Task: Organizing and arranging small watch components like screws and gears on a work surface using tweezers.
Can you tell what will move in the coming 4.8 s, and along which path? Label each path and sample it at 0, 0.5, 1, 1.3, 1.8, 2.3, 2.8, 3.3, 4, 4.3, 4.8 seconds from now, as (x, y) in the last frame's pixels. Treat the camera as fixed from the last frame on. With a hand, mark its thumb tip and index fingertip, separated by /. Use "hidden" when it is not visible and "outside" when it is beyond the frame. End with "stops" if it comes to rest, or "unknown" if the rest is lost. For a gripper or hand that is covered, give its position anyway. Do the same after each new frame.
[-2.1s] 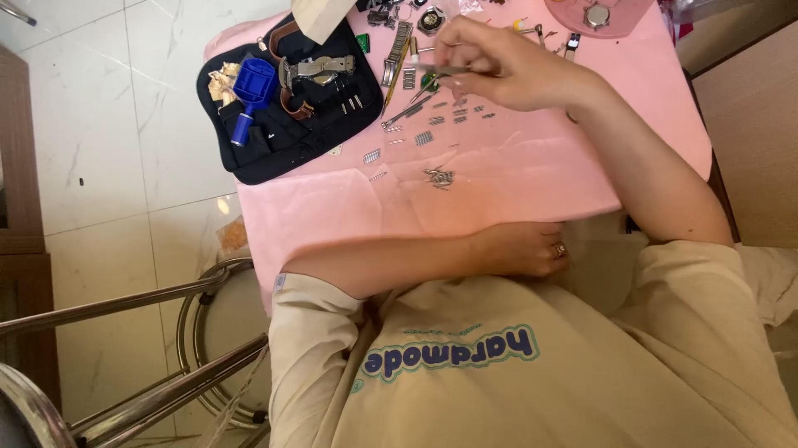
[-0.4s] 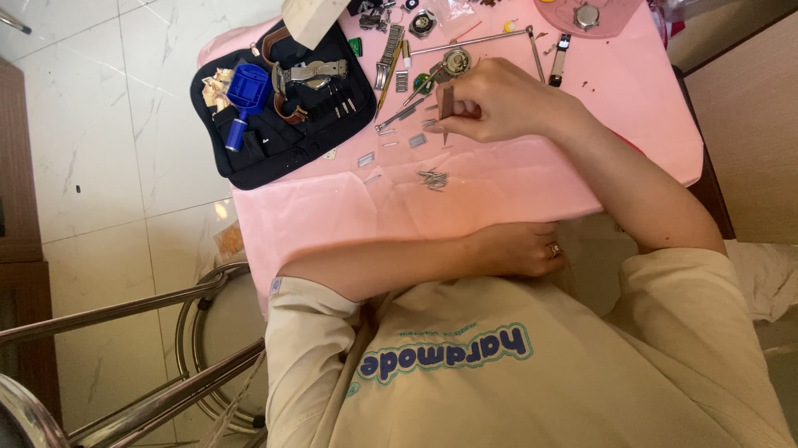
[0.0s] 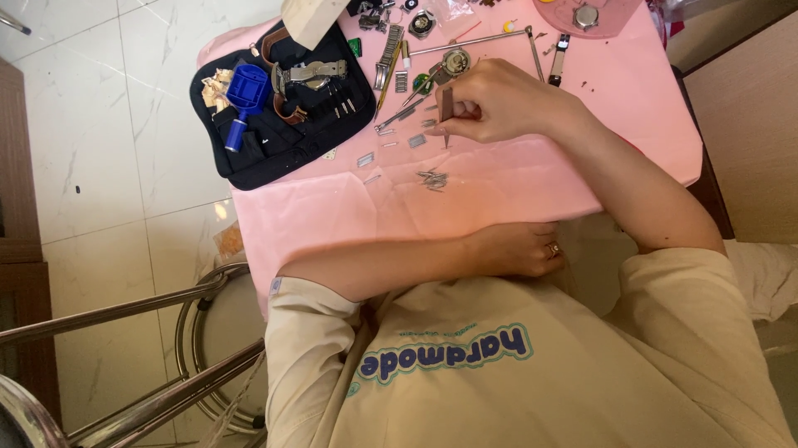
metal tweezers: (446, 113) (474, 80) (476, 81) (476, 81) (477, 80) (474, 80) (473, 79) (434, 134) (438, 137) (453, 107) (482, 70)
right hand: (431, 135)/(459, 129) (458, 99)/(483, 95) (464, 97)/(494, 89) (463, 98)/(497, 88) (466, 98)/(503, 85) (462, 99)/(486, 96) (459, 96)/(492, 93) (418, 155)/(429, 149) (426, 156)/(434, 153) (439, 129)/(458, 126) (468, 85)/(498, 86)

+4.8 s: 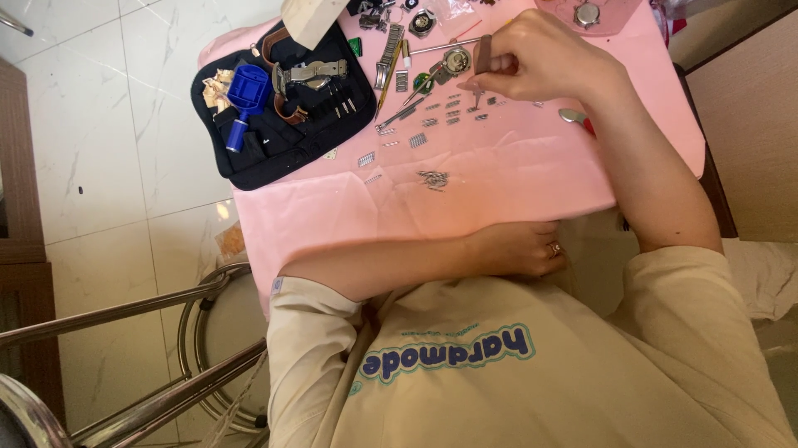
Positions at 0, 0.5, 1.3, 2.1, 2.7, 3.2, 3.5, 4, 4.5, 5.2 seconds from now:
metal tweezers: (481, 70) (476, 76) (476, 76) (482, 71) (481, 71) (479, 72) (477, 70) (437, 131) (437, 133) (513, 50)
right hand: (468, 85)/(498, 85) (460, 93)/(489, 91) (461, 93)/(487, 94) (474, 85)/(494, 91) (471, 89)/(496, 90) (463, 88)/(489, 94) (455, 84)/(515, 75) (420, 151)/(436, 146) (420, 148)/(440, 145) (505, 66)/(519, 72)

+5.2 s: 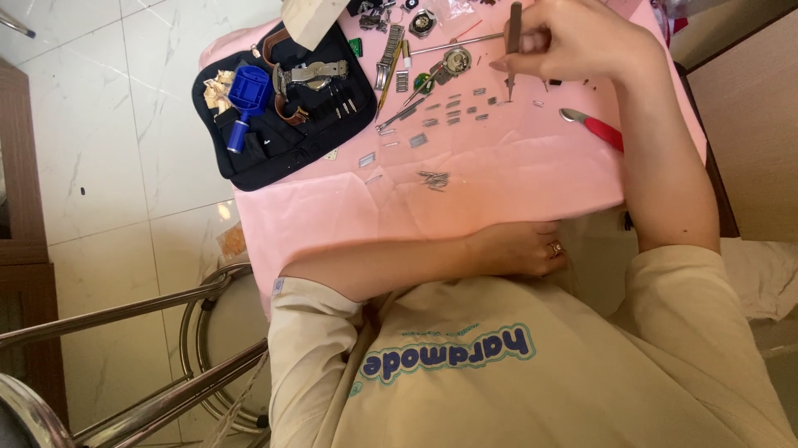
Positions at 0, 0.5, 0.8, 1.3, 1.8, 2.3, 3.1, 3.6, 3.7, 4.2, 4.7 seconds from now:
metal tweezers: (512, 50) (510, 42) (502, 47) (510, 45) (520, 40) stops
right hand: (504, 66)/(519, 72) (500, 58)/(514, 63) (487, 68)/(502, 66) (504, 63)/(507, 69) (509, 62)/(516, 70) (509, 59)/(514, 68) (513, 58)/(517, 64) (506, 49)/(522, 65) (508, 50)/(526, 61) (505, 54)/(521, 66) (505, 52)/(521, 67)

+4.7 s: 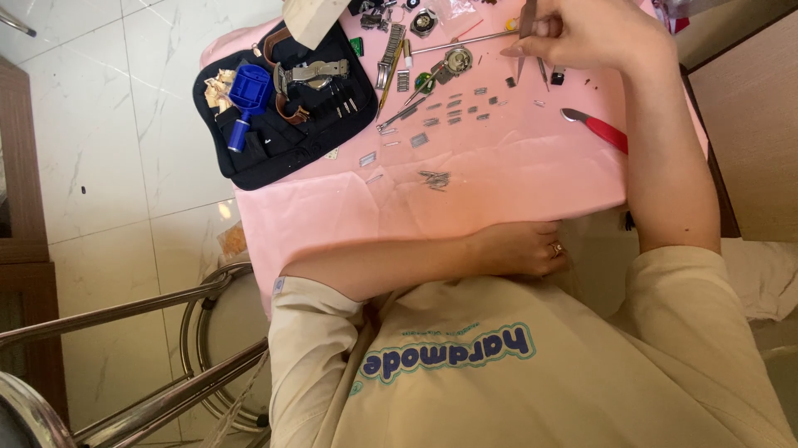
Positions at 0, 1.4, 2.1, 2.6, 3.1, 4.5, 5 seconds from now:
metal tweezers: (525, 35) (524, 37) (457, 107) (439, 127) (437, 128) (449, 120) (463, 111)
left hand: (549, 250)/(548, 256) (549, 247)/(546, 256) (551, 249)/(552, 256) (551, 247)/(548, 256) (550, 247)/(550, 257) (547, 322)/(579, 313) (513, 274)/(552, 278)
right hand: (506, 52)/(522, 67) (508, 54)/(517, 67) (443, 129)/(450, 126) (426, 147)/(436, 142) (424, 147)/(429, 144) (432, 136)/(459, 129) (446, 129)/(451, 124)

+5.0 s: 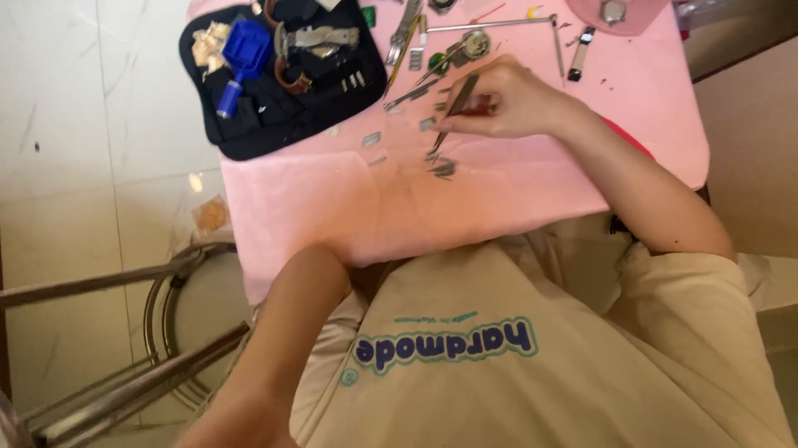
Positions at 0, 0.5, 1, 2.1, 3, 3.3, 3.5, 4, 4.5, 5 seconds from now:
metal tweezers: (455, 109) (438, 116) (431, 133) (542, 42) (546, 51) (548, 50) (547, 51) (549, 47) (547, 50) (547, 55)
left hand: (541, 276)/(579, 279) (416, 152)/(431, 152) (570, 245)/(649, 235) (537, 241)/(559, 238) (530, 237)/(540, 233) (531, 237)/(530, 239) stops
right hand: (438, 127)/(443, 123) (420, 138)/(425, 132) (417, 154)/(420, 150) (525, 54)/(532, 49) (527, 64)/(528, 61) (533, 59)/(534, 58) (529, 62)/(530, 59) (533, 56)/(534, 52) (531, 60)/(532, 57) (526, 67)/(532, 65)

